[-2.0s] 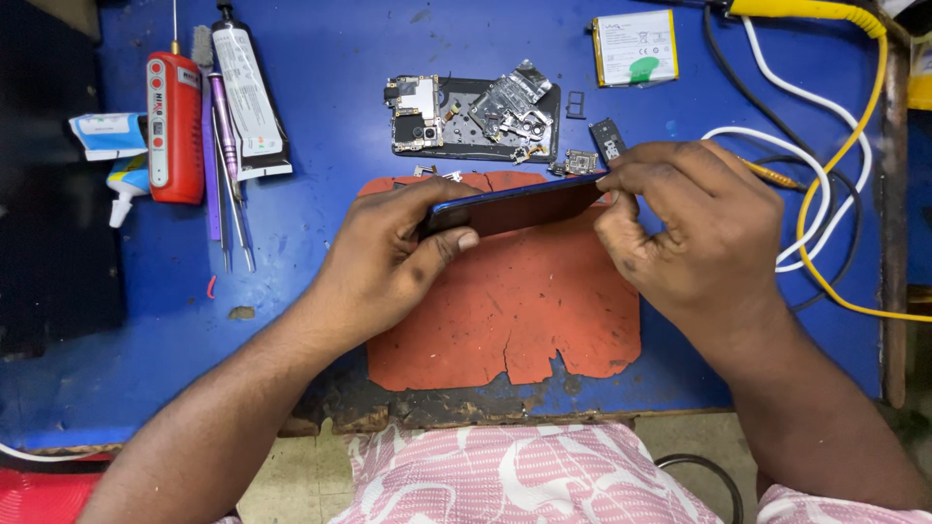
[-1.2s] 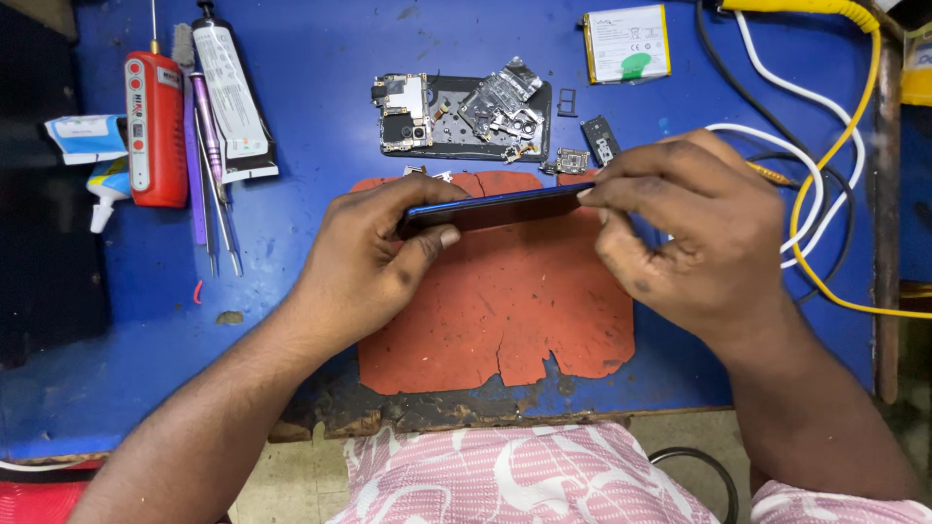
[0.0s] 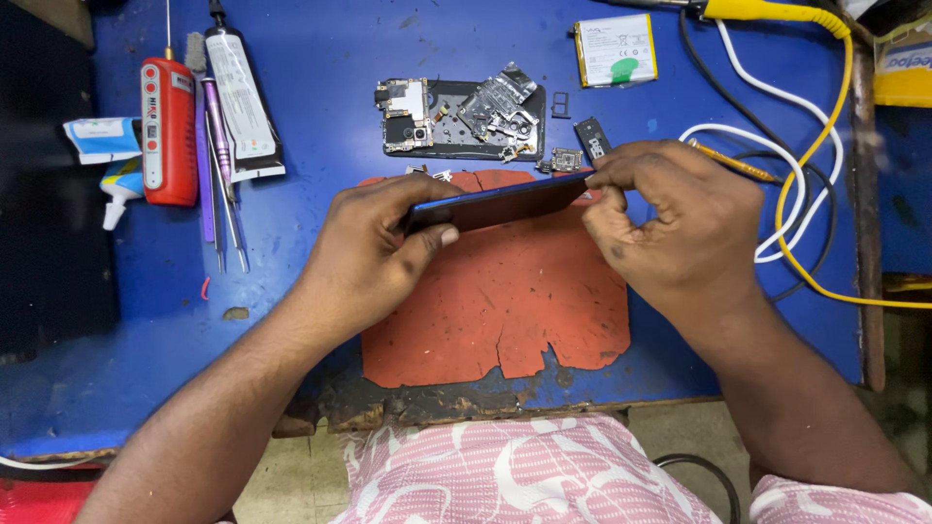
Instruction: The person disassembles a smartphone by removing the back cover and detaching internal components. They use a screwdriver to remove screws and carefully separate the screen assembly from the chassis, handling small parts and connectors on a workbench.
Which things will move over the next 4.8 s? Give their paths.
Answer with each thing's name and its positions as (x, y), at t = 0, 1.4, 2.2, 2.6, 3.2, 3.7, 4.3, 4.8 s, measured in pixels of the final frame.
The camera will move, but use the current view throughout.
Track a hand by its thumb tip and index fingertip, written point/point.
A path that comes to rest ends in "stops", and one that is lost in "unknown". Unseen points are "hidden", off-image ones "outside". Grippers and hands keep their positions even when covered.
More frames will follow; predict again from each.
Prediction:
blue phone chassis: (501, 196) (491, 205) (505, 215) (521, 215) (531, 212) (522, 210) (520, 208) (510, 209)
phone screen panel: (504, 205) (497, 210) (509, 220) (525, 219) (535, 216) (526, 215) (523, 213) (512, 213)
clear plastic sheet with blue print: hidden hidden hidden hidden hidden hidden (634, 217) (536, 242)
left hand: (450, 232)/(457, 201) (449, 236)/(462, 218) (459, 241)/(472, 224) (476, 228)/(488, 215) (487, 227)/(499, 215) (479, 226)/(490, 213) (467, 233)/(482, 217) (463, 233)/(475, 214)
right hand: (605, 183)/(607, 184) (578, 205)/(570, 196) (583, 228)/(574, 217) (788, 124)/(794, 114) (922, 102)/outside outside (687, 206)/(718, 178) (591, 262)/(573, 226)

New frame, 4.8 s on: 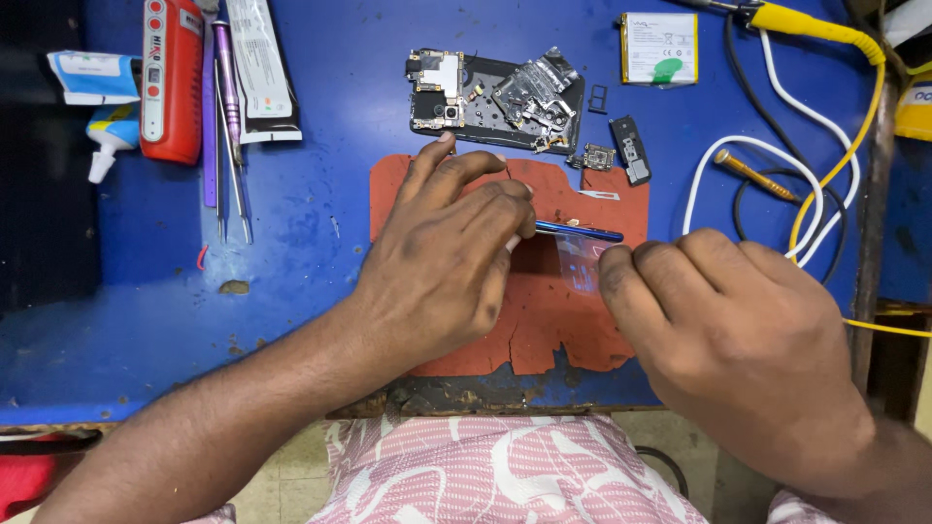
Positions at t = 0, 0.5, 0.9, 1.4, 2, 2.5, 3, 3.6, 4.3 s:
blue phone chassis: (553, 229) (552, 230) (542, 228) (519, 225) (494, 218) (457, 238) (491, 248) (515, 257) (511, 260)
phone screen panel: (555, 233) (553, 234) (542, 235) (525, 236) (500, 238) (467, 250) (497, 264) (516, 273) (515, 276)
clear plastic sheet with blue print: (581, 266) (570, 267) (547, 249) (563, 228) (583, 202) (560, 257) (573, 254) (587, 238) (604, 237)
left hand: (499, 245)/(518, 229) (494, 250)/(516, 229) (488, 243)/(509, 228) (478, 249)/(503, 204) (428, 188)/(446, 96) (381, 141)/(494, 155) (458, 192)/(529, 204) (487, 212)/(550, 212) (441, 233)/(556, 200)
right hand: (636, 294)/(624, 257) (625, 298)/(616, 263) (616, 283)/(612, 269) (592, 271)/(587, 256) (585, 243)/(598, 198) (536, 232)/(537, 224) (550, 222)/(557, 202) (565, 222)/(584, 202) (590, 205)/(602, 198)

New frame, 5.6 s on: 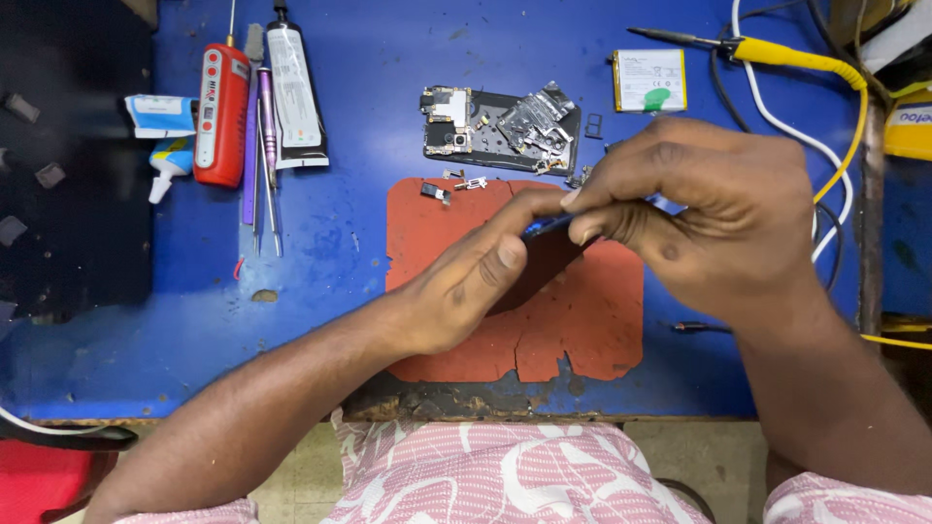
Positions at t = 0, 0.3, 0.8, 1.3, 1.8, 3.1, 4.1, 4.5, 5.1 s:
blue phone chassis: (542, 250) (544, 252) (556, 248) (543, 252) (512, 237) (543, 246) (489, 232) (488, 235) (486, 245)
phone screen panel: (542, 262) (541, 263) (540, 264) (539, 266) (526, 248) (558, 252) (500, 222) (502, 224) (521, 208)
clear plastic sheet with blue print: hidden hidden hidden hidden hidden (605, 203) (677, 213) stops
left hand: (509, 246)/(579, 200) (530, 263)/(587, 229) (555, 275)/(580, 198) (512, 251)/(574, 187) (517, 229)/(501, 213) (523, 306)/(555, 162) (491, 238)/(472, 112) stops
right hand: (567, 208)/(580, 191) (577, 225)/(572, 225) (600, 233)/(586, 217) (600, 235)/(580, 227) (571, 228)/(577, 214) (581, 198)/(587, 174) (518, 290)/(516, 197) (532, 285)/(528, 196) (555, 270)/(546, 187)

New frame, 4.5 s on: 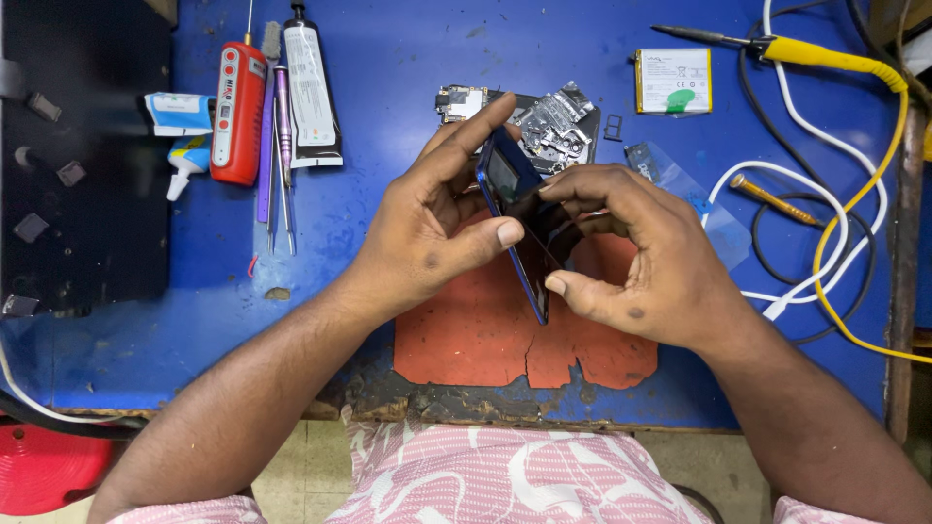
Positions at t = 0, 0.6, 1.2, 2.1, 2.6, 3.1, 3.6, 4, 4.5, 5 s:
blue phone chassis: (511, 230) (508, 239) (489, 243) (481, 283) (494, 286) (497, 286) (499, 271) (500, 268) (494, 252) (483, 241)
phone screen panel: (526, 218) (546, 203) (560, 200) (647, 140) (645, 138) (648, 135) (649, 121) (702, 96) (679, 62) (655, 53)
left hand: (518, 234)/(505, 97) (514, 235)/(502, 102) (512, 220)/(507, 108) (507, 208)/(570, 224) (511, 210)/(580, 227) (513, 212)/(573, 212) (499, 194)/(567, 196) (499, 191)/(568, 171) (476, 159)/(549, 151) (458, 148)/(523, 142)
right hand: (554, 282)/(554, 191) (579, 267)/(573, 183) (604, 254)/(582, 186) (719, 106)/(722, 88) (718, 99)/(719, 86) (721, 93)/(722, 80) (728, 86)/(727, 69) (779, 64)/(774, 60) (747, 101)/(788, 30) (721, 83)/(767, 33)

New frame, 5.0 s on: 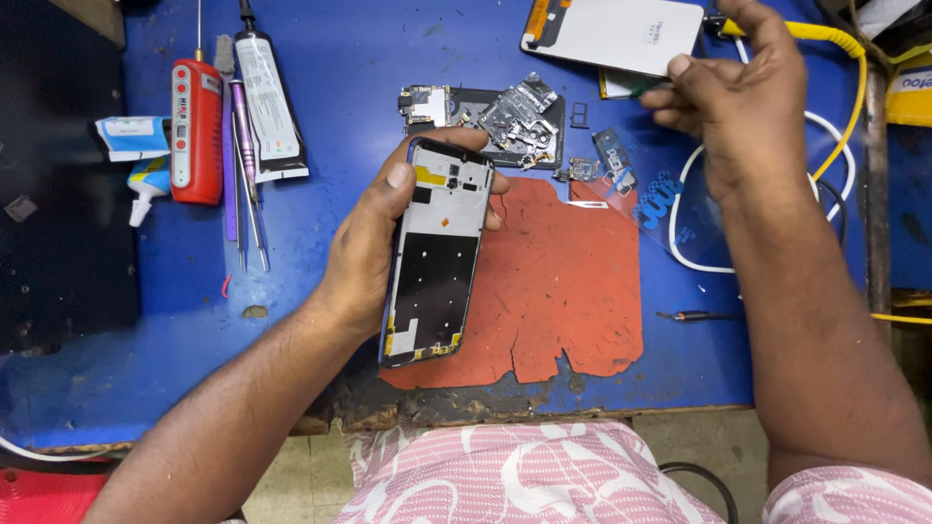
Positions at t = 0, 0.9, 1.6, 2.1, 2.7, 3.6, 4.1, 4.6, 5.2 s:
blue phone chassis: (437, 253) (498, 247) (501, 260) (501, 260) (503, 264) (487, 253) (498, 247) (499, 249) (486, 250)
phone screen panel: (612, 32) (578, 39) (578, 39) (578, 39) (578, 39) hidden hidden hidden hidden
red electric rotary tool with metal tip: (197, 131) (197, 131) (145, 57) (509, 228) (775, 117) (689, 262) (669, 259) (673, 290) (660, 315)
left hand: (399, 160)/(476, 142) (330, 112)/(279, 47) (180, 75)/(123, 14) (514, 260)/(465, 161) (493, 324)/(489, 225) (453, 301)/(483, 210) (468, 261)/(501, 208) (454, 269)/(491, 206) (453, 305)/(473, 208)
right hand: (681, 59)/(725, 2) (521, 314)/(498, 207) (545, 202)/(548, 162) (496, 273)/(489, 170) (807, 113)/(760, 114) (688, 257)/(675, 230) (674, 254)/(654, 223) (670, 303)/(663, 263) (643, 349)/(650, 286)

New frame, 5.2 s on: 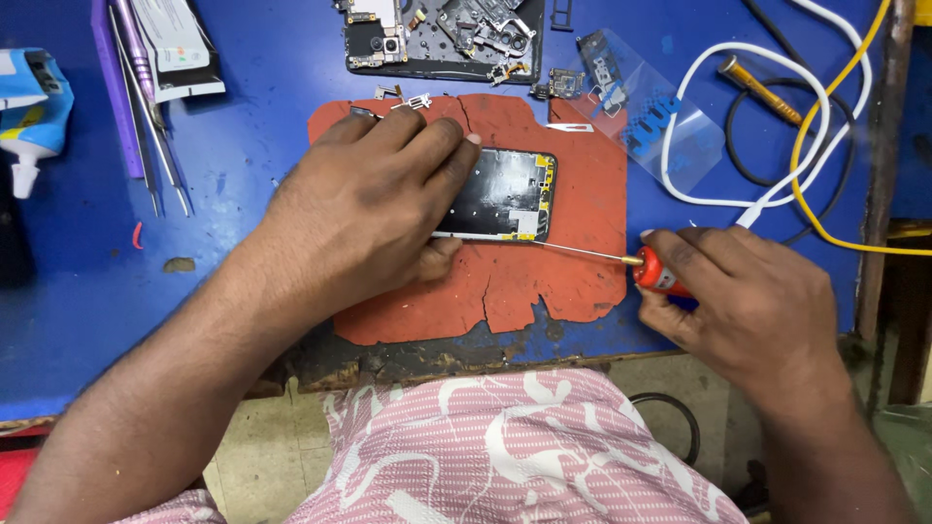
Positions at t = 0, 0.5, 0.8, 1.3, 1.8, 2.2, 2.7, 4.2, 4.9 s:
red electric rotary tool with metal tip: (661, 271) (643, 272) (630, 270) (611, 269) (594, 270) (641, 264) (622, 264) (522, 275) (574, 277)
left hand: (437, 258)/(461, 143) (433, 265)/(457, 150) (435, 265)/(455, 150) (437, 272)/(459, 152) (437, 270)/(456, 155) (392, 260)/(437, 139) (386, 263)/(404, 147) (354, 250)/(391, 177) (448, 203)/(450, 143)
right hand: (641, 306)/(655, 239) (622, 297)/(639, 237) (610, 297)/(626, 235) (594, 295)/(605, 235) (577, 293)/(586, 236) (606, 283)/(629, 222) (603, 289)/(612, 229) (517, 298)/(516, 238) (556, 302)/(559, 242)

